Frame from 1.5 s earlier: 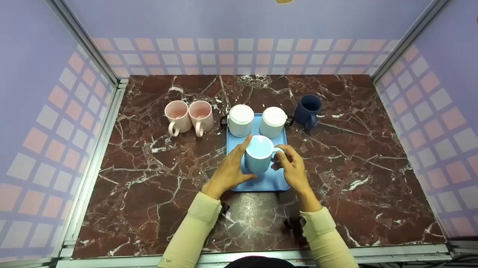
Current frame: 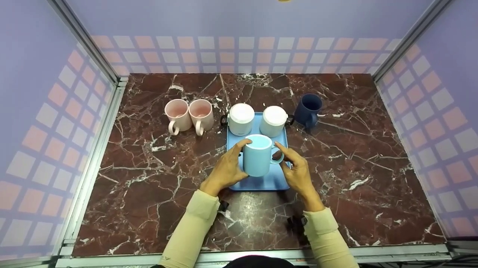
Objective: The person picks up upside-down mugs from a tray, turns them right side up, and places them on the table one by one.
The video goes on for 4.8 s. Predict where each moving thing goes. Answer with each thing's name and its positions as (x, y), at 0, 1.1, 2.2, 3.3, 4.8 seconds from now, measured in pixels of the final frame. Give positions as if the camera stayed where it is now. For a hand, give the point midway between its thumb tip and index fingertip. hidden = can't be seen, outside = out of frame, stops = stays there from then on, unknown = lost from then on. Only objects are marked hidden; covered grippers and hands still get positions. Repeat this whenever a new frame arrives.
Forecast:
left hand: (247, 155) (252, 158) (250, 149) (257, 158) (259, 158)
right hand: (275, 149) (270, 156) (269, 160) (269, 155) (274, 159)

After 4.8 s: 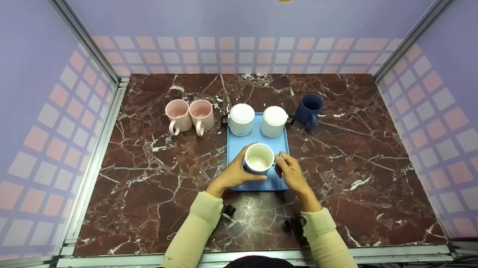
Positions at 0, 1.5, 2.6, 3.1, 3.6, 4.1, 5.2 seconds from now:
light blue mug: (258, 159) (263, 158) (273, 154) (296, 146) (316, 140) (334, 133) (336, 115)
left hand: (259, 158) (224, 154) stops
right hand: (275, 160) (279, 159) (290, 156) (311, 151) (329, 147) (341, 143) (337, 124)

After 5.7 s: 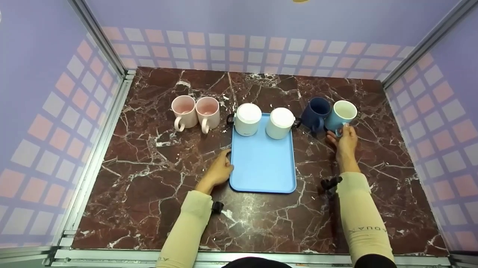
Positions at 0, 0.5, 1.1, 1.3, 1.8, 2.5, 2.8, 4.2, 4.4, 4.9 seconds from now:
left hand: (228, 153) (228, 154) (228, 154) (228, 153) (229, 154) (230, 153) (231, 152) (227, 126) (227, 121) (228, 117)
right hand: (341, 125) (338, 125) (337, 124) (337, 123) (338, 122) (337, 135) (328, 139) (267, 136) (262, 132) (254, 132)

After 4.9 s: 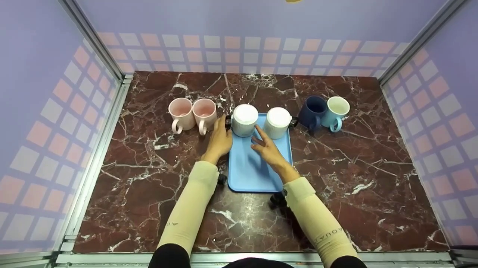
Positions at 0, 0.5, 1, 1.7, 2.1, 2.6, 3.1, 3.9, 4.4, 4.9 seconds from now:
white mug with black handle: (245, 121) (245, 124) (246, 127) (253, 136) (257, 148) (261, 154) stops
left hand: (225, 118) (228, 123) (230, 127) (234, 135) (238, 145) (241, 152) (242, 151) stops
right hand: (251, 132) (252, 134) (253, 136) (263, 141) (261, 149) (260, 155) (259, 154) (263, 151) stops

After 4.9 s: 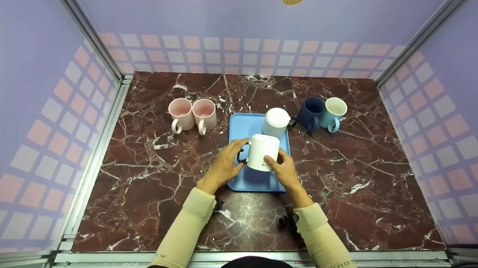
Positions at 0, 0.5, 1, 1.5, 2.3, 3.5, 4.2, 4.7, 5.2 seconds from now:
right hand: (263, 149) (269, 144) (272, 144) (270, 148) (265, 151) (262, 154) (260, 157) stops

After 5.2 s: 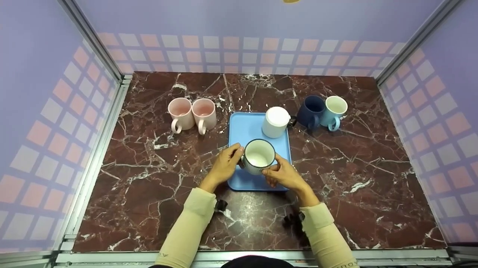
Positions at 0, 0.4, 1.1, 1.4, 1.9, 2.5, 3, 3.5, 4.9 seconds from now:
white mug with black handle: (258, 156) (258, 156) (255, 154) (255, 154) (254, 155) (253, 154) (245, 153) (227, 148) (186, 140)
left hand: (240, 150) (239, 150) (236, 150) (236, 149) (236, 150) (233, 150) (227, 150) (209, 151) (180, 152)
right hand: (259, 159) (260, 160) (281, 156) (287, 161) (288, 164) stops

